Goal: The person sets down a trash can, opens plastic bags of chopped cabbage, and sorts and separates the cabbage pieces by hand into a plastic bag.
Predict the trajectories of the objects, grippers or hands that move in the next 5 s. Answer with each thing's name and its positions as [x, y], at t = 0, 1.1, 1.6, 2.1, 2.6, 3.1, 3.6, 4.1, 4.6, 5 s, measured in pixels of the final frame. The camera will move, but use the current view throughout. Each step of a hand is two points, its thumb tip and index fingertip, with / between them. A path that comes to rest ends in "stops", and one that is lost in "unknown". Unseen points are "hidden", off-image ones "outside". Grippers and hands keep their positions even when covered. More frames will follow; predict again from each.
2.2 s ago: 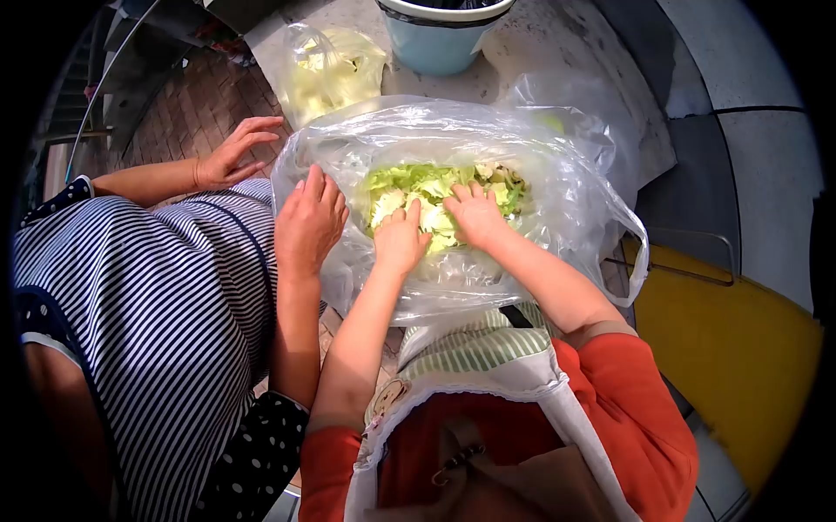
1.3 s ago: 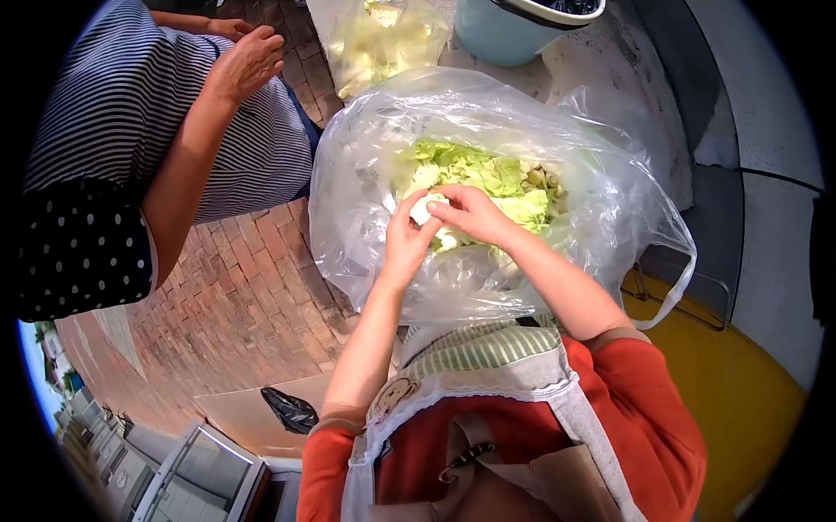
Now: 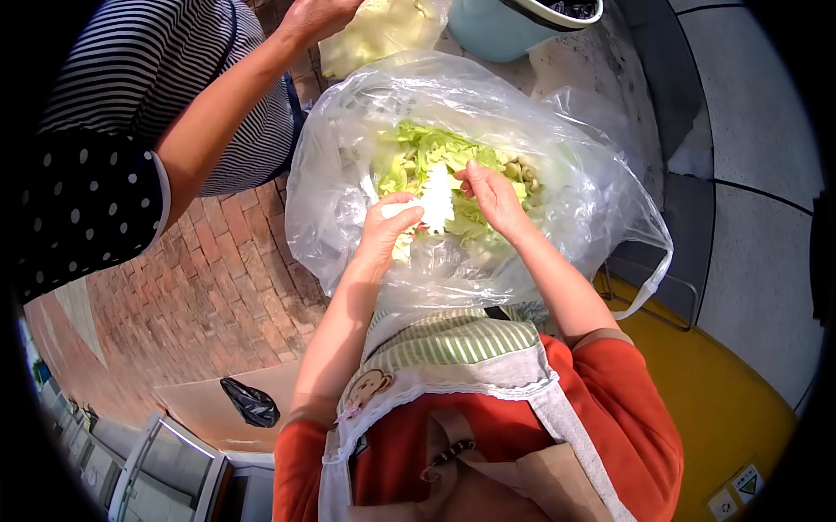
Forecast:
handful of pale cabbage pieces: [426, 206] [442, 203] [460, 196] [464, 196] [356, 23] [356, 23] [356, 23] hidden hidden hidden
left hand: [419, 209]/[414, 198] [437, 211]/[434, 196] [416, 183]/[446, 174] [413, 189]/[425, 159] [420, 223]/[417, 199] [371, 201]/[372, 188] [369, 195]/[367, 185] [374, 195]/[371, 170] [394, 207]/[398, 194] [389, 224]/[391, 207]
right hand: [475, 166]/[477, 165] [508, 184]/[498, 174] [503, 206]/[490, 172] [485, 216]/[481, 171] [421, 122]/[416, 124] [479, 172]/[482, 163] [423, 173]/[429, 164] [427, 197]/[422, 178] [448, 192]/[451, 195] [417, 224]/[424, 200]

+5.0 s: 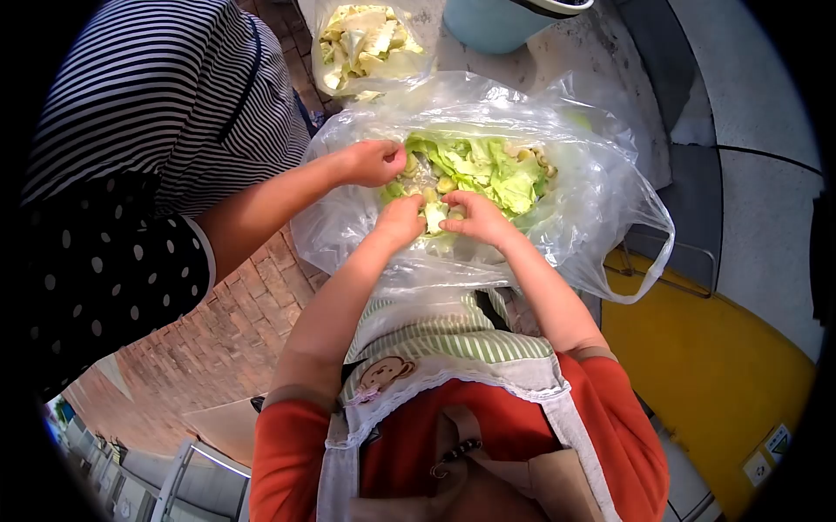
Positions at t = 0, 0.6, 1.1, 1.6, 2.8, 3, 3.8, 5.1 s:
large clear plastic bag of chopped cabbage: [468, 183] [468, 183] [468, 183] [468, 183] [500, 161] [513, 145] [483, 174] [483, 174]
pale cabbage leaf: hidden [462, 223] [451, 212] [467, 203] hidden hidden hidden hidden
handful of pale cabbage leaves: hidden hidden hidden hidden hidden hidden [478, 152] [437, 161]
left hand: [422, 221]/[421, 204] [442, 223]/[427, 220] [444, 205]/[438, 199] [447, 181]/[459, 190] [530, 68]/[485, 38] [549, 52]/[512, 39] [468, 148]/[452, 140] [454, 151]/[444, 147]
right hand: [451, 217]/[455, 194] [497, 194]/[505, 165] [507, 199]/[513, 178] [481, 210]/[481, 229] [505, 193]/[519, 170] [506, 189]/[515, 168] [483, 176]/[485, 166] [490, 188]/[498, 167]

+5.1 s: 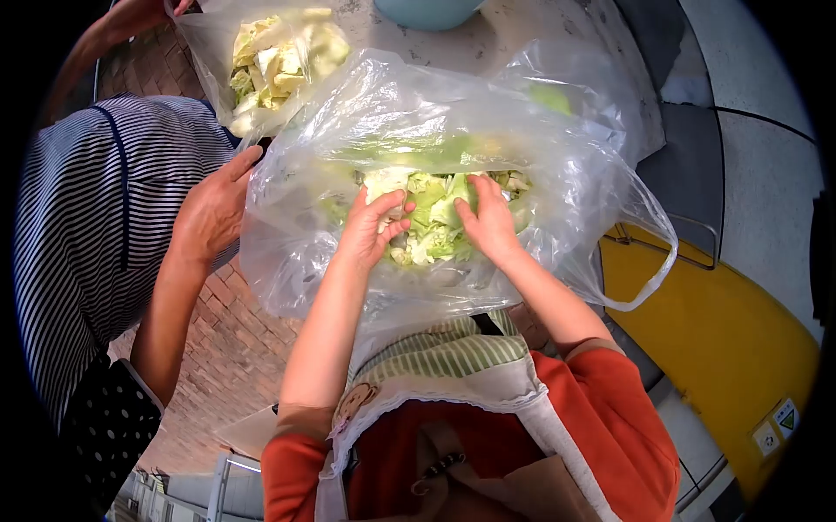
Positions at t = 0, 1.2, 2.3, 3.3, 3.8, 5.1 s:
large clear plastic bag of chopped cabbage: [438, 193] [438, 193] [438, 193] [438, 193] [438, 193] [471, 214]
handful of pale cabbage leaves: [387, 189] [417, 215] [430, 237] [282, 90] stops
small bluish-white scrap: hidden hidden hidden [505, 204] [507, 203] [268, 59]
left hand: [396, 192]/[387, 180] [408, 230]/[424, 211] [451, 317]/[396, 214] [454, 269]/[450, 250] [441, 261]/[430, 259] [486, 191]/[492, 160]
right hand: [449, 218]/[455, 191] [484, 215]/[454, 215] [483, 242]/[484, 185] [523, 196]/[521, 180] [517, 232]/[516, 217] [531, 226]/[525, 217]

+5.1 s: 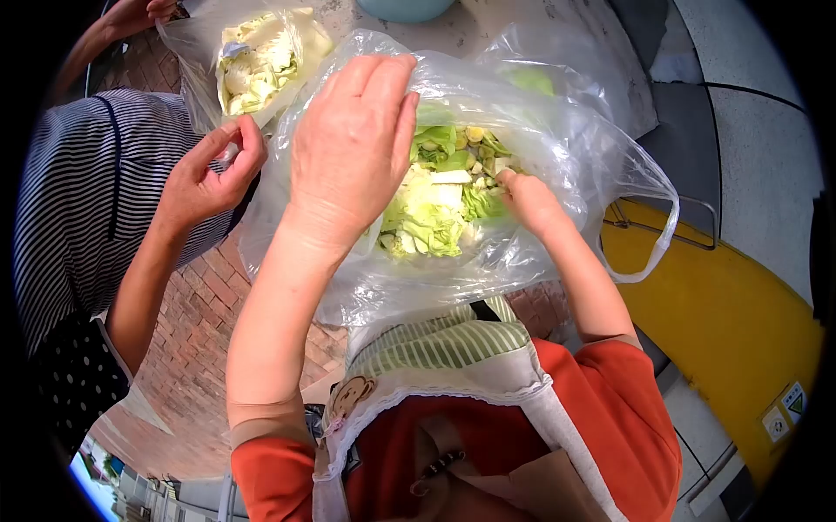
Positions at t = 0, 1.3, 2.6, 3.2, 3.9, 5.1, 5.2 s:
left hand: [442, 148]/[445, 115] [476, 217]/[478, 212] [254, 84]/[264, 73] [516, 255]/[518, 225] [498, 280]/[484, 253] [472, 234]/[459, 203] [469, 222]/[461, 198]
right hand: [515, 203]/[509, 194] [510, 215]/[527, 187] [515, 207]/[508, 188] [531, 208]/[534, 191] [490, 208]/[493, 181] [480, 241]/[467, 209] [465, 251]/[458, 199]

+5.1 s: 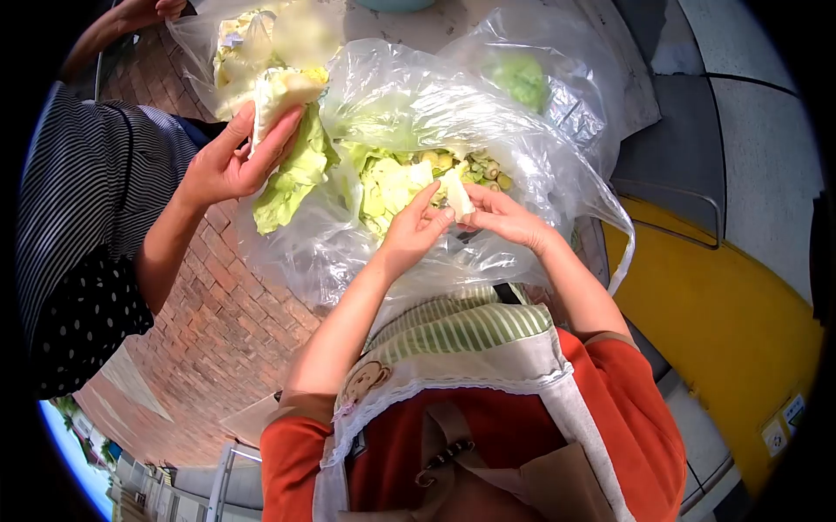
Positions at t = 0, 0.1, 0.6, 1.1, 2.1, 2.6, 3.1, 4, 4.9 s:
white cabbage chunk: [456, 196] [441, 189] [265, 91] hidden hidden hidden hidden hidden hidden
bunch of pale cabbage scraps: hidden hidden hidden hidden hidden hidden [413, 233] [395, 221] [398, 226]
left hand: [456, 219]/[447, 190] [453, 206]/[448, 184] [239, 72]/[263, 59] [293, 45]/[297, 35] [416, 248]/[412, 221] [396, 243]/[391, 217] [421, 239]/[412, 218] [413, 225]/[409, 206] [400, 226]/[394, 207]
right hand: [466, 227]/[455, 196] [448, 235]/[444, 184] [461, 159]/[474, 113] [480, 161]/[490, 133] [477, 195]/[468, 176] [459, 197]/[465, 181] [431, 201]/[430, 182] [424, 223]/[423, 221] [449, 163]/[445, 153]

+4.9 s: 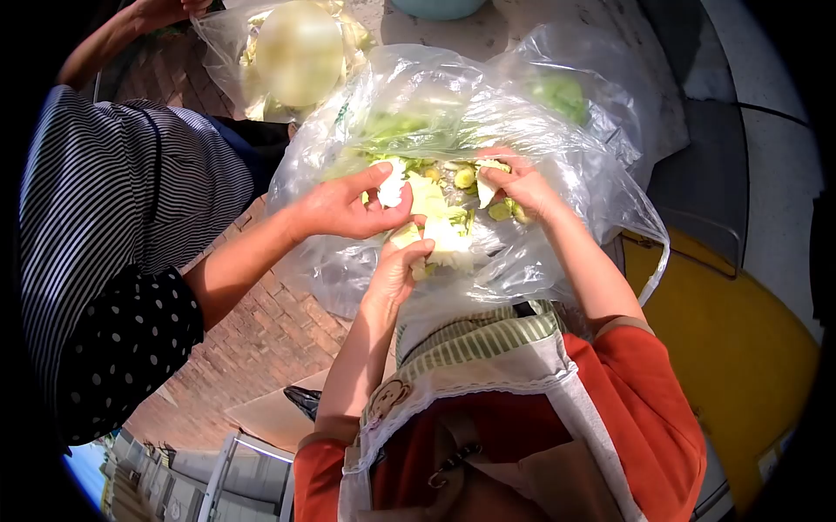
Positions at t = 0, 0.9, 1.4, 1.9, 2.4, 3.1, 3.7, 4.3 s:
large clear plastic bag of chopped cabbage: [451, 183] [451, 183] [451, 183] [457, 189] [449, 187] [449, 187] [449, 187] [460, 157]
bunch of pale cabbage scraps: [428, 243] [278, 108] [271, 32] hidden hidden hidden hidden hidden
small bunch of white cabbage pieces: hidden hidden hidden hidden [394, 235] [423, 244] [414, 209] [381, 64]
left hand: [431, 244]/[425, 223] [228, 66]/[230, 45] [239, 12]/[223, 42] [472, 218]/[476, 193] [395, 281]/[402, 278] [428, 267]/[421, 256] [409, 169]/[396, 152] [425, 59]/outside
right hand: [482, 181]/[477, 169] [459, 203]/[450, 171] [478, 220]/[475, 196] [518, 100]/[524, 81] [424, 224]/[428, 187] [471, 198]/[474, 186] [483, 150]/[490, 134] [481, 129]/[490, 102]

